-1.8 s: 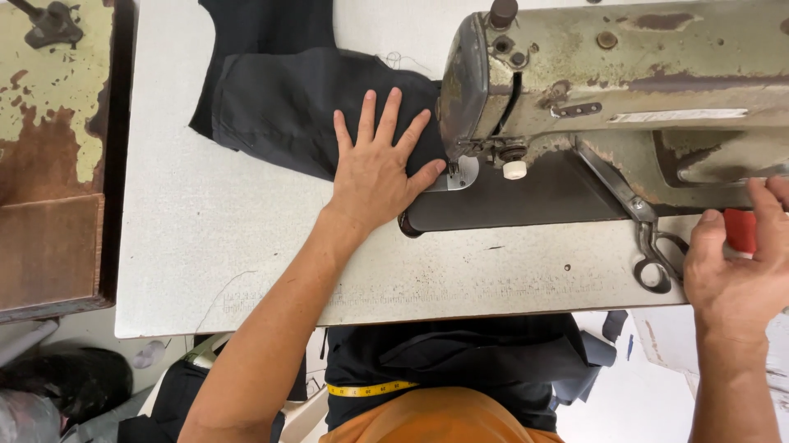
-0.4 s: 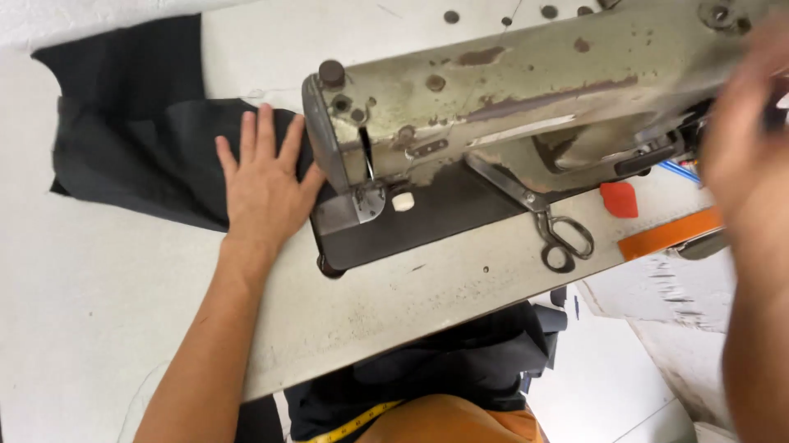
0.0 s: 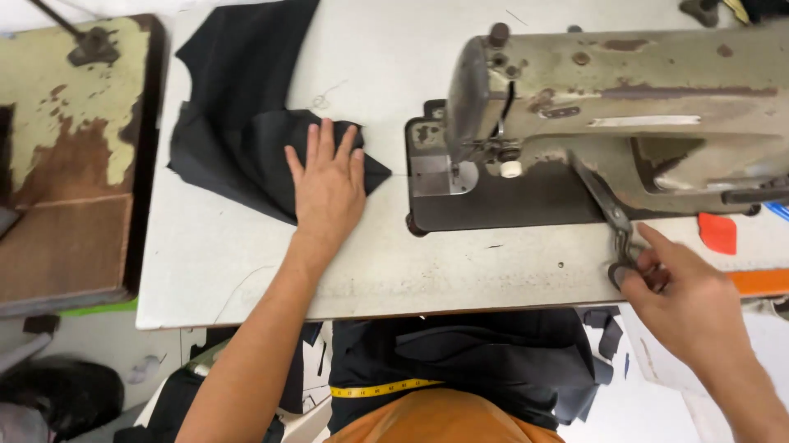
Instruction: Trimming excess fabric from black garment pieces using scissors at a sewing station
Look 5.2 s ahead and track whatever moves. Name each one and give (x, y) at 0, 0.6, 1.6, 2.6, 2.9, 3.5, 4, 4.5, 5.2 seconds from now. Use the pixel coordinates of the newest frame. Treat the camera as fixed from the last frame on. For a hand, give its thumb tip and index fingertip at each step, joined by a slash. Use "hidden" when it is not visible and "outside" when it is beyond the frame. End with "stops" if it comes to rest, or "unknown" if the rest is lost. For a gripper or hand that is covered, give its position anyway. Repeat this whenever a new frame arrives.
metal tailor's scissors: (619, 221) (430, 261) (430, 264) (429, 266) (430, 265) (430, 266) (431, 265) (420, 257) (466, 292)
black fabric garment panel: (253, 123) (243, 132) (245, 130) (247, 131) (245, 130) (247, 130) (248, 130) (245, 129) (277, 169)
left hand: (359, 152)/(351, 125) (360, 162)/(355, 135) (363, 164)/(356, 140) (360, 160)/(355, 138) (360, 162)/(354, 139) (362, 163)/(353, 141) (362, 165)/(353, 140) (358, 163)/(354, 141) (364, 295)/(378, 260)
right hand: (636, 270)/(635, 231) (458, 275)/(419, 260) (448, 286)/(430, 255) (447, 286)/(427, 256) (448, 286)/(430, 255) (448, 286)/(428, 257) (448, 286)/(429, 256) (435, 278)/(421, 254) (497, 315)/(469, 289)

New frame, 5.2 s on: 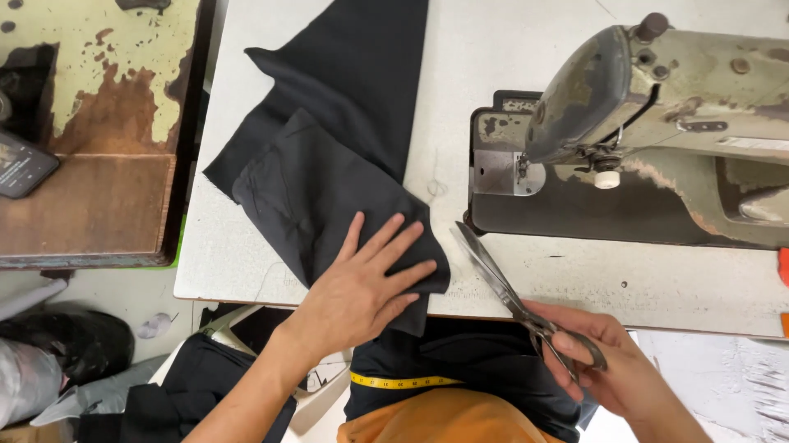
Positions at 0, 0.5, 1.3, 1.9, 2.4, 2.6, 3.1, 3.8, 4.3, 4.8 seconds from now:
metal tailor's scissors: (515, 305) (489, 278) (712, 234) (712, 234) (712, 234) (712, 234) (712, 234) (712, 234) (700, 192) (627, 299)
black fabric garment panel: (339, 154) (334, 168) (348, 183) (364, 189) (377, 92) (398, 155) outside (403, 165) (407, 165) (403, 157)
left hand: (417, 298)/(434, 263) (407, 313)/(428, 283) (406, 232)/(393, 176) (327, 172)/(326, 153) (395, 218)/(400, 214) (419, 231)/(399, 211) outside (429, 240)/(420, 188) (470, 181)/(504, 163) (455, 180)/(464, 179)
right hand: (556, 337)/(521, 303) (526, 322)/(504, 281) (511, 327)/(510, 286) (456, 302)/(454, 278) (508, 269)/(506, 246) (529, 273)/(524, 256) (512, 262)/(504, 247) (434, 342)/(447, 286) (666, 220)/(710, 189) (583, 268)/(582, 264)

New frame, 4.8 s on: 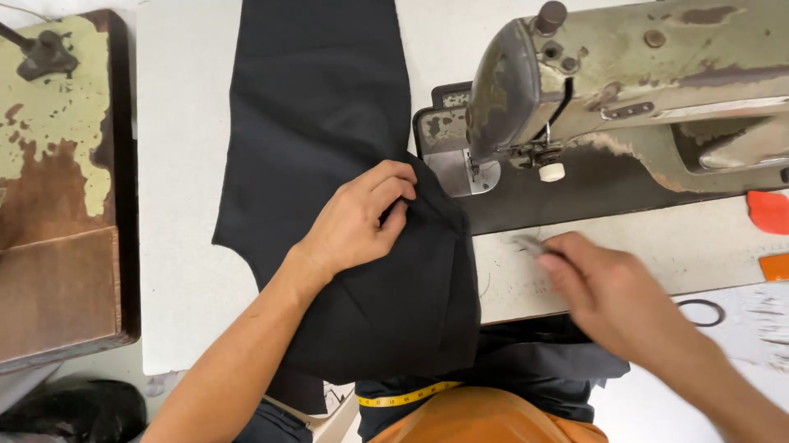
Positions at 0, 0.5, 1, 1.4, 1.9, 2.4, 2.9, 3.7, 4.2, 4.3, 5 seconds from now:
metal tailor's scissors: (604, 281) (560, 256) (556, 251) (692, 225) (714, 208) stops
black fabric garment panel: (339, 191) (326, 190) (327, 189) (333, 180) (303, 189) (340, 201) (317, 204) (299, 172) stops
left hand: (399, 202)/(408, 199) (391, 200)/(399, 198) (395, 196)/(400, 198) (438, 243)/(427, 158) (408, 260)/(363, 188) (464, 231)/(419, 175) (369, 199)/(342, 153) (451, 231)/(457, 205) (452, 228)/(450, 211) (450, 228)/(446, 212) (464, 237)/(475, 204)
right hand: (549, 265)/(550, 259) (472, 232)/(494, 223) (473, 222)/(484, 218) (623, 198)/(616, 177) (485, 173)/(496, 179) (515, 213)/(527, 183) (479, 304)/(476, 263) (468, 290)/(467, 252) (508, 190)/(522, 176) (502, 188)/(513, 173) (477, 292)/(481, 262)

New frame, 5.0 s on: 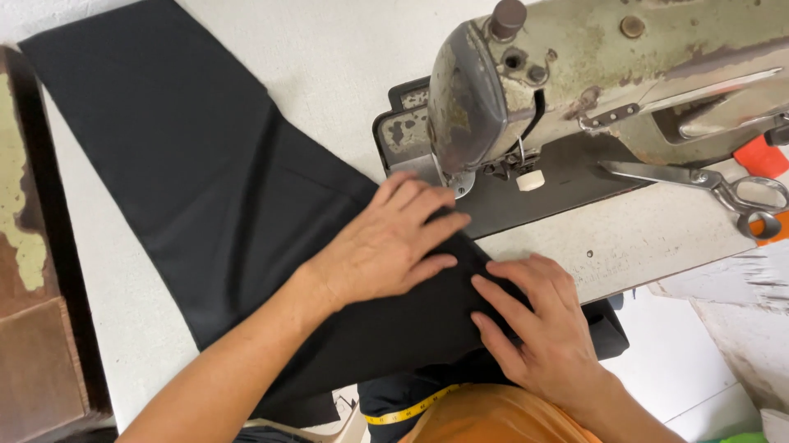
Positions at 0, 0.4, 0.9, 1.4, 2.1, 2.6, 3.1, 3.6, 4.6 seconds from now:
black fabric garment panel: (265, 215) (285, 236) (344, 241) (330, 228) (309, 202) (315, 202) (308, 207) (321, 206) (330, 195)
left hand: (454, 257)/(461, 220) (417, 220)/(405, 163) (488, 287)/(460, 212) (483, 302)/(477, 246) (463, 237)/(470, 235) (467, 229)/(465, 246) (463, 240)/(456, 246) (460, 237)/(464, 245) (455, 246)/(464, 258)
right hand: (477, 315)/(476, 284) (496, 352)/(491, 316) (494, 365)/(492, 387) (497, 326)/(487, 292) (484, 313)/(476, 280) (486, 312)/(477, 281) (485, 313)/(477, 282) (488, 312)/(480, 282) (475, 226)/(472, 239)

